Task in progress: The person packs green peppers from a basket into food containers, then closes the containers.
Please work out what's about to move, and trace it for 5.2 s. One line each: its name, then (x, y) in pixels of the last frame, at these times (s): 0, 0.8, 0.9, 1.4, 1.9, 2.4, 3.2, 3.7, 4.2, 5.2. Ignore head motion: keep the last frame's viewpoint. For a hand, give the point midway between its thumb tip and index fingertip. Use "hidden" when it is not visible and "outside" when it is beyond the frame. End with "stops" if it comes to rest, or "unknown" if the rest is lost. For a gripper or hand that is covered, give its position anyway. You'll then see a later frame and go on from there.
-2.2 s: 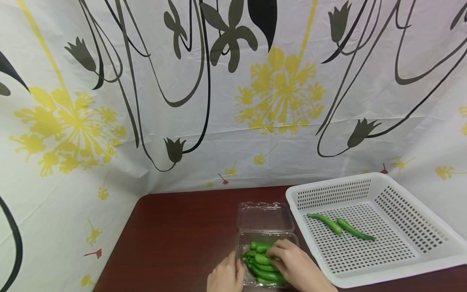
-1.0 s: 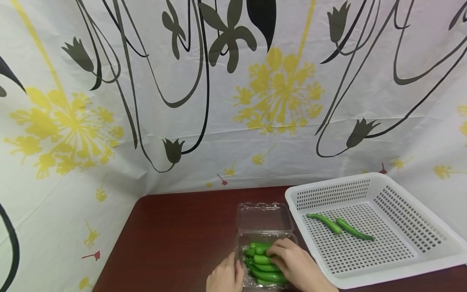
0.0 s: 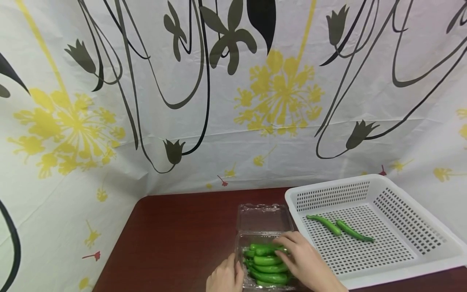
right hand: (278, 248) (286, 242) (287, 241) (290, 238) (294, 236) (297, 235) (303, 232) (304, 231) (305, 231) (313, 228)

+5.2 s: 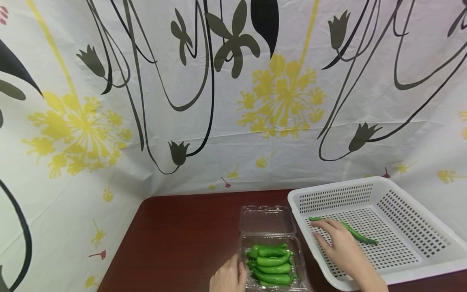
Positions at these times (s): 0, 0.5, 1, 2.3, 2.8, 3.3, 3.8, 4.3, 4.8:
right hand: (316, 229) (319, 228) (324, 227) (344, 227) (352, 226) (359, 224) (359, 223) (359, 226) (359, 229)

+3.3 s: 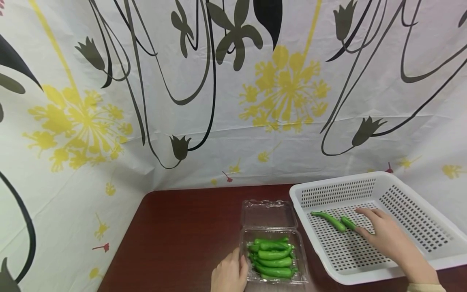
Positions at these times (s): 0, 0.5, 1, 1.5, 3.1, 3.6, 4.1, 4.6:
green pepper with a dark tip: (353, 226) (353, 226) (353, 226) (353, 226) (357, 237) (357, 237) (358, 237) (356, 230)
right hand: (360, 220) (361, 219) (361, 221) (361, 224) (364, 243) unknown

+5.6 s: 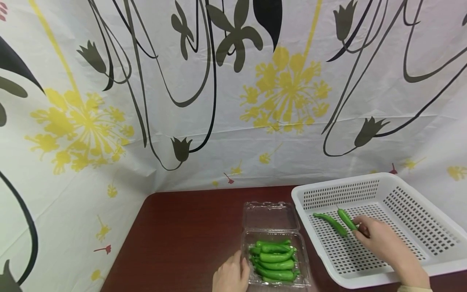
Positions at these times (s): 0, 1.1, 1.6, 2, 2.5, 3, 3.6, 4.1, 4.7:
green pepper with a dark tip: (351, 225) (342, 221) (336, 222) (333, 223) (330, 223) (325, 225) (317, 229) (313, 231) (307, 232)
right hand: (358, 228) (347, 225) (341, 227) (338, 227) (335, 229) (329, 230) (322, 233) (318, 235) (314, 237)

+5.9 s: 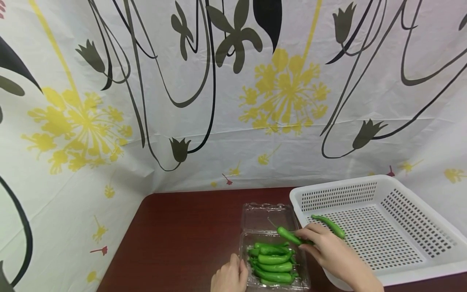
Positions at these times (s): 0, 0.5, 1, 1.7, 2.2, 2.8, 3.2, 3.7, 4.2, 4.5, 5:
green pepper with a dark tip: (294, 238) (289, 242) (285, 246) (282, 251) (279, 253) (275, 256) (274, 259) (272, 264) (270, 269) stops
right hand: (301, 243) (296, 245) (292, 249) (288, 254) (286, 257) (283, 261) (281, 264) (279, 270) stops

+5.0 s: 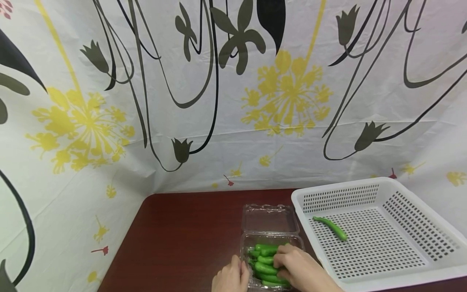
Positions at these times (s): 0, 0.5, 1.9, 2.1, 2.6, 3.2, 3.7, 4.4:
right hand: (282, 275) (283, 274) (286, 259) (289, 252) (293, 243) (298, 236) (304, 234) (313, 230)

